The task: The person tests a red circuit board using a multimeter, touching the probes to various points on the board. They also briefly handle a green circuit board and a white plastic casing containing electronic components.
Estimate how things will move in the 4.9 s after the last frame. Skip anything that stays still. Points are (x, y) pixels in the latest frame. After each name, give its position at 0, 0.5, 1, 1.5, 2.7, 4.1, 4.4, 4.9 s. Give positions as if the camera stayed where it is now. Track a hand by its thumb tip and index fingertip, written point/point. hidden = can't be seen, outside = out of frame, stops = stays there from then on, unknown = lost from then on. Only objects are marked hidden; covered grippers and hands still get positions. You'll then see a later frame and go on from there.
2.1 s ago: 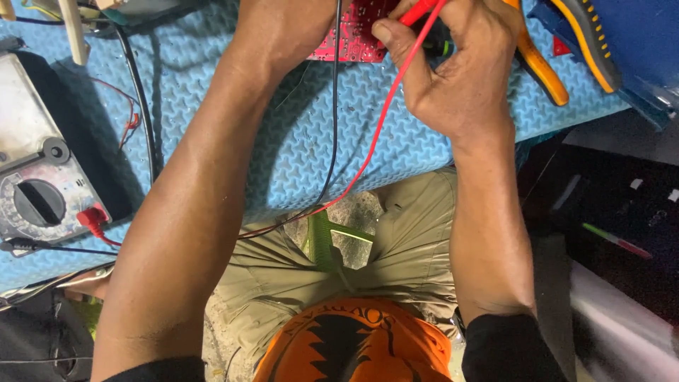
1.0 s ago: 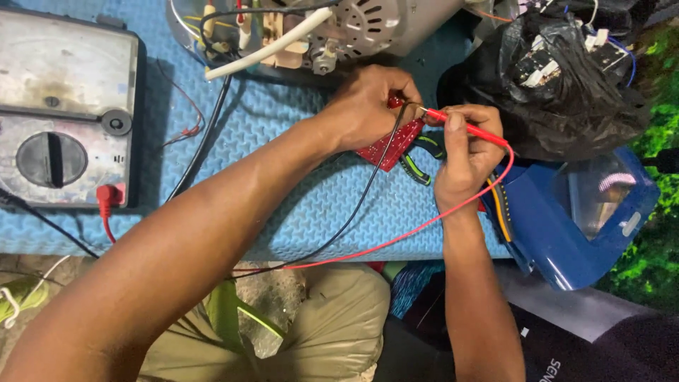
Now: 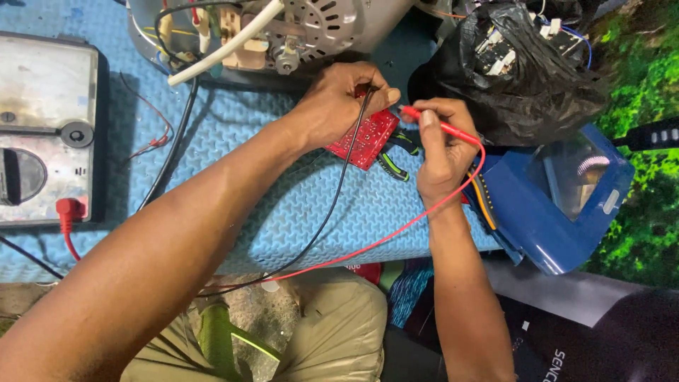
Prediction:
red multimeter probe: (441, 125) (431, 121) (428, 123) (428, 124) (436, 118) (447, 110) (445, 111) (440, 110)
left hand: (398, 96)/(382, 107) (403, 98)/(397, 108) (405, 97)/(398, 106) (404, 104)/(400, 109) (379, 94)/(375, 92) stops
right hand: (430, 114)/(419, 107) (402, 109)/(416, 99) (399, 109)/(410, 101) (396, 114)/(411, 102) (406, 110)/(420, 95) (426, 105)/(417, 100) (423, 105)/(418, 101) (417, 105)/(412, 102)

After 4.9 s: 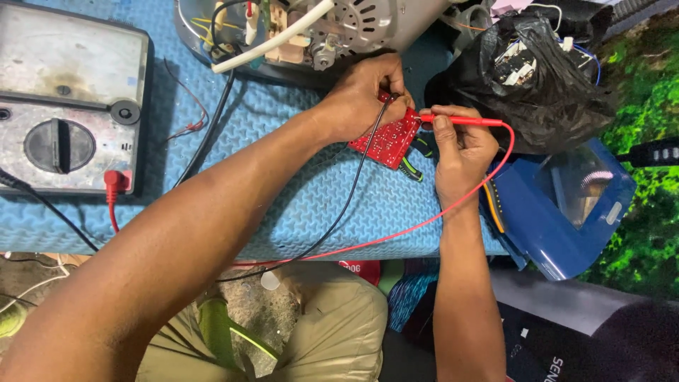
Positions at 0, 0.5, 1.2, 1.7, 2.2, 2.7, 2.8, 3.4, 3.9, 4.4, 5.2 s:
black multimeter probe with lead: (386, 104) (393, 101) (401, 105) (400, 104) (394, 102) (389, 100) (390, 100) (391, 104) (398, 103) (399, 109) (410, 112)
left hand: (405, 104)/(396, 99) (409, 101)/(398, 99) (415, 105)/(400, 96) (414, 104)/(399, 99) (407, 100)/(402, 101) (404, 98)/(396, 96) (404, 99)/(397, 97) (410, 105)/(399, 99) (415, 109)/(401, 101) (411, 111)/(400, 101) (415, 119)/(402, 105)

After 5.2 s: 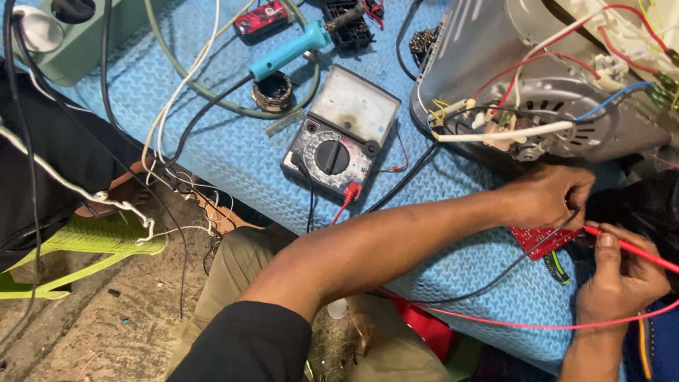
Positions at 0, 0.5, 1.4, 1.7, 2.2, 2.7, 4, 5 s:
red multimeter probe: (632, 248) (626, 256) (617, 271) (613, 269) (608, 266) (612, 278) stops
black multimeter probe with lead: (574, 214) (573, 218) (564, 214) (564, 214) (561, 207) (571, 222) (582, 222) (583, 224)
left hand: (577, 223)/(569, 206) (575, 227)/(569, 208) (577, 228)/(574, 213) (576, 226)/(574, 210) (576, 223)/(572, 211) (573, 228)/(570, 211) (588, 231)/(577, 214) (589, 235)/(578, 220)
right hand: (608, 233)/(606, 228) (609, 240)/(612, 235) (601, 252)/(601, 246) (597, 250)/(598, 245) (591, 247)/(593, 246) (595, 255)/(599, 244) (597, 259)/(603, 249) (597, 259)/(604, 249)

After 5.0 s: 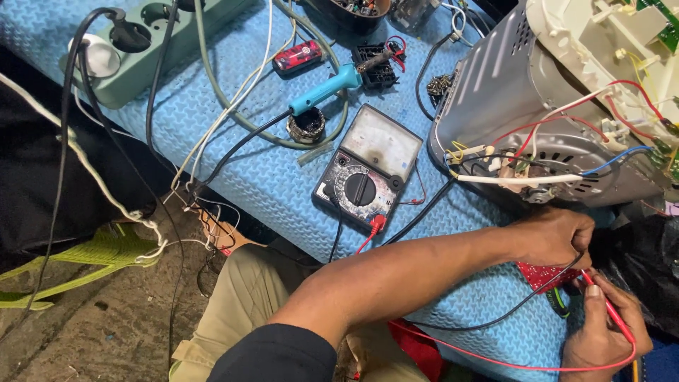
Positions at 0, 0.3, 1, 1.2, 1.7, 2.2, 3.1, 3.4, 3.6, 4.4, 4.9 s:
red multimeter probe: (609, 307) (610, 306) (633, 309) (627, 305) (616, 299) (618, 297) (615, 297) (616, 292) (611, 288) (610, 289) (615, 295)
black multimeter probe with lead: (580, 255) (581, 254) (567, 244) (564, 248) (566, 252) (563, 245) (560, 246) (562, 245) (562, 247) (569, 254) (561, 247)
right hand: (593, 288)/(598, 279) (594, 287)/(598, 279) (603, 280)/(623, 279) (597, 274)/(617, 274) (592, 271)/(600, 271) (597, 274)/(601, 272) (594, 276)/(597, 271) (589, 271)/(597, 266) (585, 268)/(589, 262) (582, 266)/(591, 262) (589, 273)/(593, 269)

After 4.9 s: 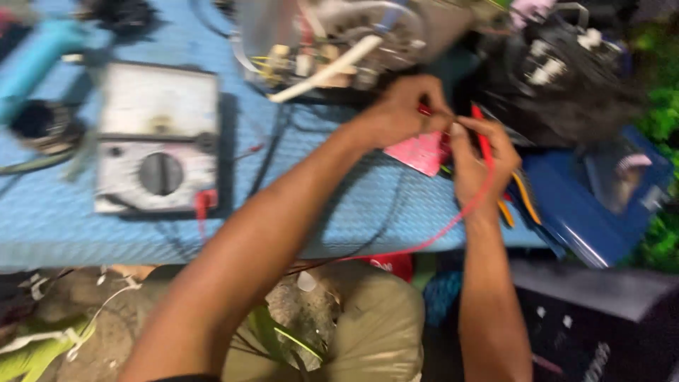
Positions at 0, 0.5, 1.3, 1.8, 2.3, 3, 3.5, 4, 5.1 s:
red multimeter probe: (483, 136) (486, 137) (485, 138) (499, 143) (487, 147) stops
right hand: (457, 126)/(459, 121) (459, 126)/(462, 121) (457, 130)/(459, 124) (488, 129)/(489, 108) (474, 136)/(467, 130) (469, 137)/(465, 133) (471, 136)/(469, 128) stops

